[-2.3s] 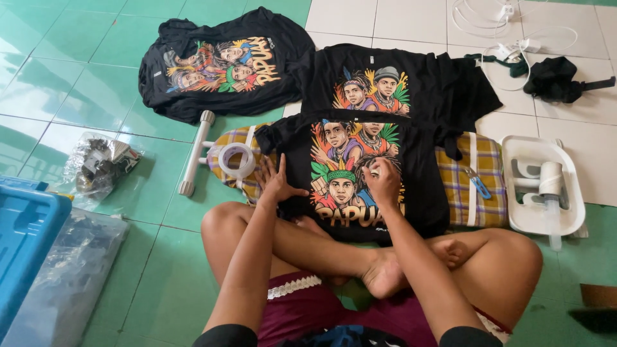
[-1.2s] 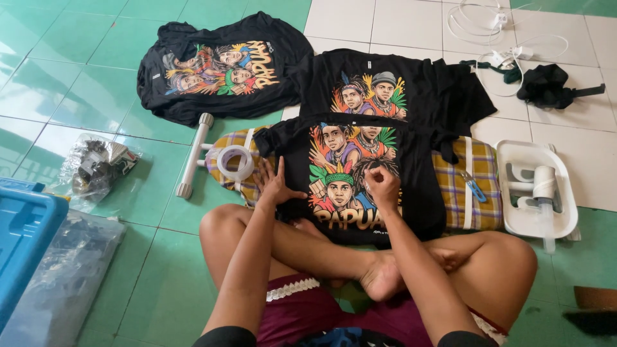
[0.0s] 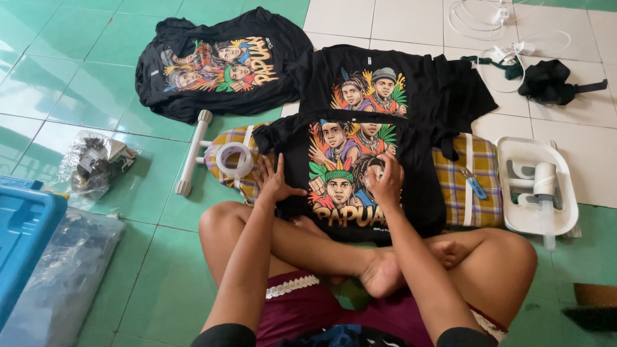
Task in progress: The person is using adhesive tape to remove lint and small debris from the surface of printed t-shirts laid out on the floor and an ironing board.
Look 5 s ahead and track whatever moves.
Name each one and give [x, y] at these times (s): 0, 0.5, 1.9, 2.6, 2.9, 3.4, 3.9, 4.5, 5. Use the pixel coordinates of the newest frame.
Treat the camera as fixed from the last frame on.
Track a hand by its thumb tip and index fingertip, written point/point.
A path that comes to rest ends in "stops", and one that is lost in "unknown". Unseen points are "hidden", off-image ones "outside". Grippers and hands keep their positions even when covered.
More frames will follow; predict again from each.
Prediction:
small piece of clear adhesive tape: [376, 170] [380, 174] [372, 169] [374, 168] [377, 164] [370, 167] [370, 168] [347, 163] [344, 165]
left hand: [306, 194]/[279, 153] [306, 195]/[279, 153] [334, 175]/[319, 149] [337, 169]/[324, 146] [338, 168]/[325, 145] [338, 167]/[325, 145] [337, 168]/[323, 147] [339, 162]/[339, 154] [345, 169]/[344, 161]
right hand: [370, 168]/[377, 157] [368, 167]/[385, 154] [373, 173]/[369, 162] [379, 171]/[368, 166] [381, 168]/[370, 163] [371, 166]/[366, 161] [367, 170]/[369, 168] [349, 163]/[352, 162] [344, 168]/[342, 162]

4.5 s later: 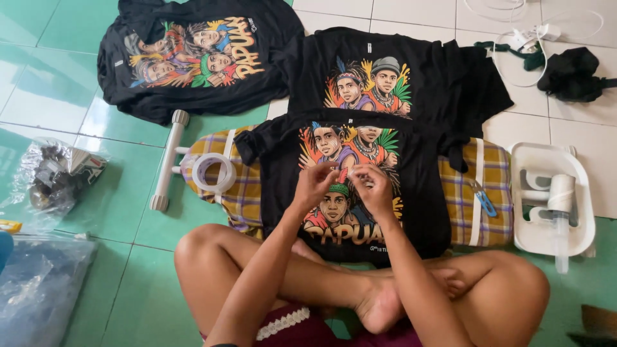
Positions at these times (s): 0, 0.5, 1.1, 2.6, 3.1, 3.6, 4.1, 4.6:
black printed Papuan t-shirt: [349, 183] [349, 183] [349, 183] [354, 186] [351, 204] stops
small piece of clear adhesive tape: [348, 173] [344, 178] [341, 183] [426, 177] [402, 187] [364, 194] [353, 188] [328, 204]
left hand: [338, 173]/[339, 163] [345, 182]/[344, 171] [341, 181]/[339, 173] [282, 169]/[282, 165] [317, 205]/[312, 197] [325, 203]/[312, 158] [325, 208]/[309, 157] [321, 208]/[308, 156]
right hand: [350, 174]/[353, 173] [344, 183]/[342, 177] [341, 187]/[339, 186] [424, 178]/[421, 149] [398, 191]/[399, 181] [363, 191]/[362, 178] [347, 194]/[347, 180] [322, 215]/[327, 187]

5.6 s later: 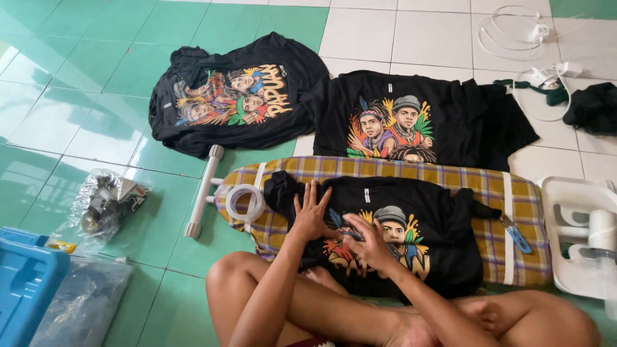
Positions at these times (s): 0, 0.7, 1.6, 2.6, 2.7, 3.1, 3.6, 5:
small piece of clear adhesive tape: [347, 229] [369, 241] [373, 245] [379, 242] [390, 227] [389, 233] [378, 235] [388, 224]
left hand: [340, 240]/[330, 188] [339, 240]/[327, 188] [339, 239]/[327, 188] [341, 239]/[329, 187] [342, 240]/[328, 187] [341, 240]/[329, 188] [362, 231]/[356, 194] [362, 232]/[356, 199]
right hand: [343, 243]/[347, 219] [364, 250]/[372, 220] [364, 253]/[378, 221] [373, 251]/[383, 223] [379, 237]/[393, 215] [375, 241]/[394, 216] [367, 240]/[377, 219] [376, 229]/[389, 208]

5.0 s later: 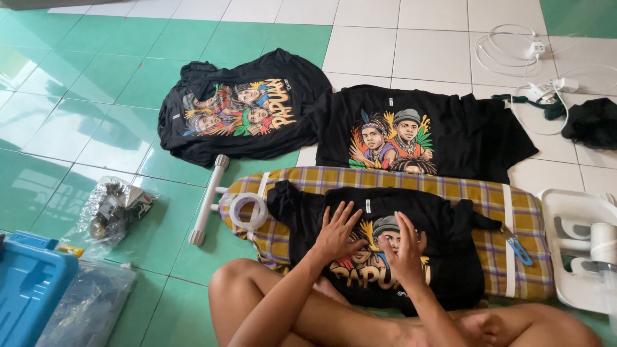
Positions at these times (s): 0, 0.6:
small piece of clear adhesive tape: [390, 234] [380, 251]
right hand: [378, 239]/[391, 218] [368, 256]/[386, 226]

